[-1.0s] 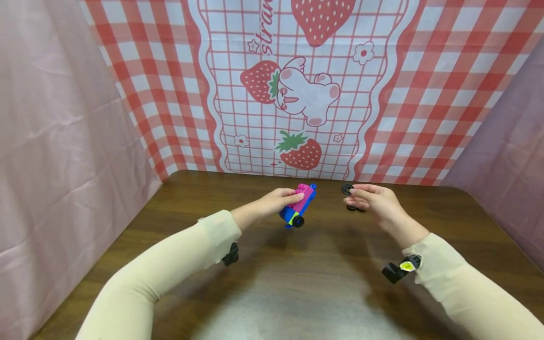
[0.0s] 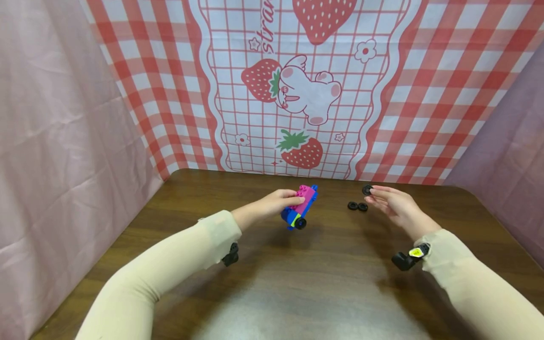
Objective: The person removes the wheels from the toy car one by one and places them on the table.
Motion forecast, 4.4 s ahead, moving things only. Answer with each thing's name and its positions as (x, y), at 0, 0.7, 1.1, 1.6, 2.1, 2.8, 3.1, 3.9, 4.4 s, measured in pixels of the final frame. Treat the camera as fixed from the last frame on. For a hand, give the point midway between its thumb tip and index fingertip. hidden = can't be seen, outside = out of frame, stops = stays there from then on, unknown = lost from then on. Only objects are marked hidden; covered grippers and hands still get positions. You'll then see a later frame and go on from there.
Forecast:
black toy wheel: (367, 190) (376, 200) (375, 205) stops
right hand: (374, 189) (383, 200) (383, 202) (382, 204) (381, 205) (386, 202) (384, 199) (359, 199) (335, 203)

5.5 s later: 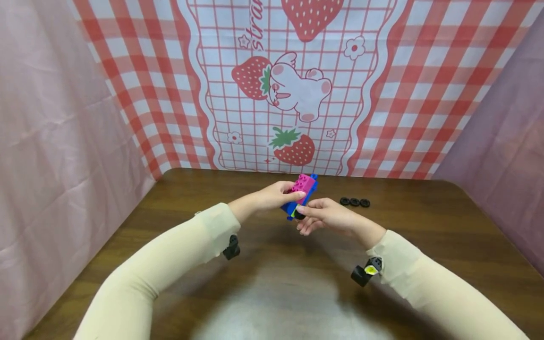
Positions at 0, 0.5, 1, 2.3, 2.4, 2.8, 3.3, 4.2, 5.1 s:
pink and blue toy car: (300, 195) (300, 196) (302, 194) (296, 196) (294, 197) (294, 198) (292, 200) stops
black toy wheel: (299, 214) (299, 215) (300, 212) (314, 202) (317, 200) (327, 195) (334, 192) (351, 188) (375, 196)
right hand: (302, 213) (301, 218) (303, 216) (318, 199) (321, 197) (332, 191) (341, 191) (358, 185) (381, 193)

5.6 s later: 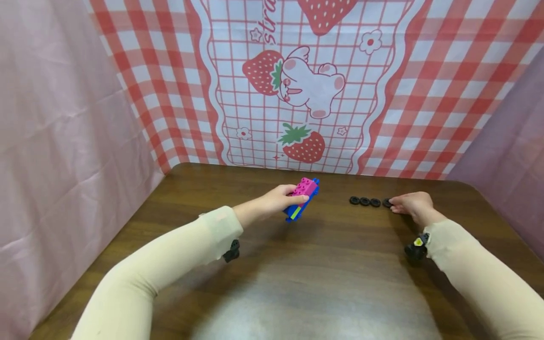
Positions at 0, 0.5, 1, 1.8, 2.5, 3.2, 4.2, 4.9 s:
pink and blue toy car: (302, 198) (301, 200) (304, 202) (305, 198) (312, 197) (315, 197) (323, 194) (339, 190)
left hand: (311, 196) (310, 198) (313, 201) (312, 197) (317, 197) (321, 198) (309, 191) (324, 188)
right hand: (391, 201) (393, 200) (395, 196) (393, 180) (371, 173) (337, 189) (342, 189) (360, 184)

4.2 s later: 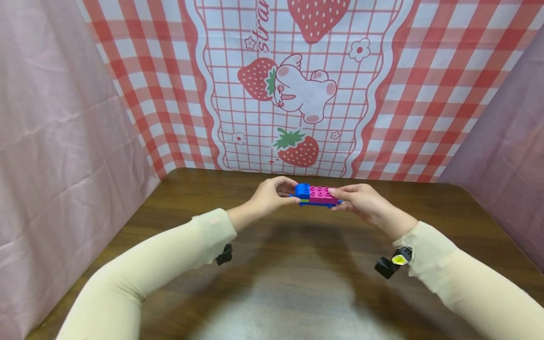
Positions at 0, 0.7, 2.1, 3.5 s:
pink and blue toy car: (317, 195) (332, 192) (357, 219) (357, 223)
left hand: (304, 193) (318, 190) (344, 216) (333, 216)
right hand: (335, 191) (353, 186) (377, 213) (379, 210)

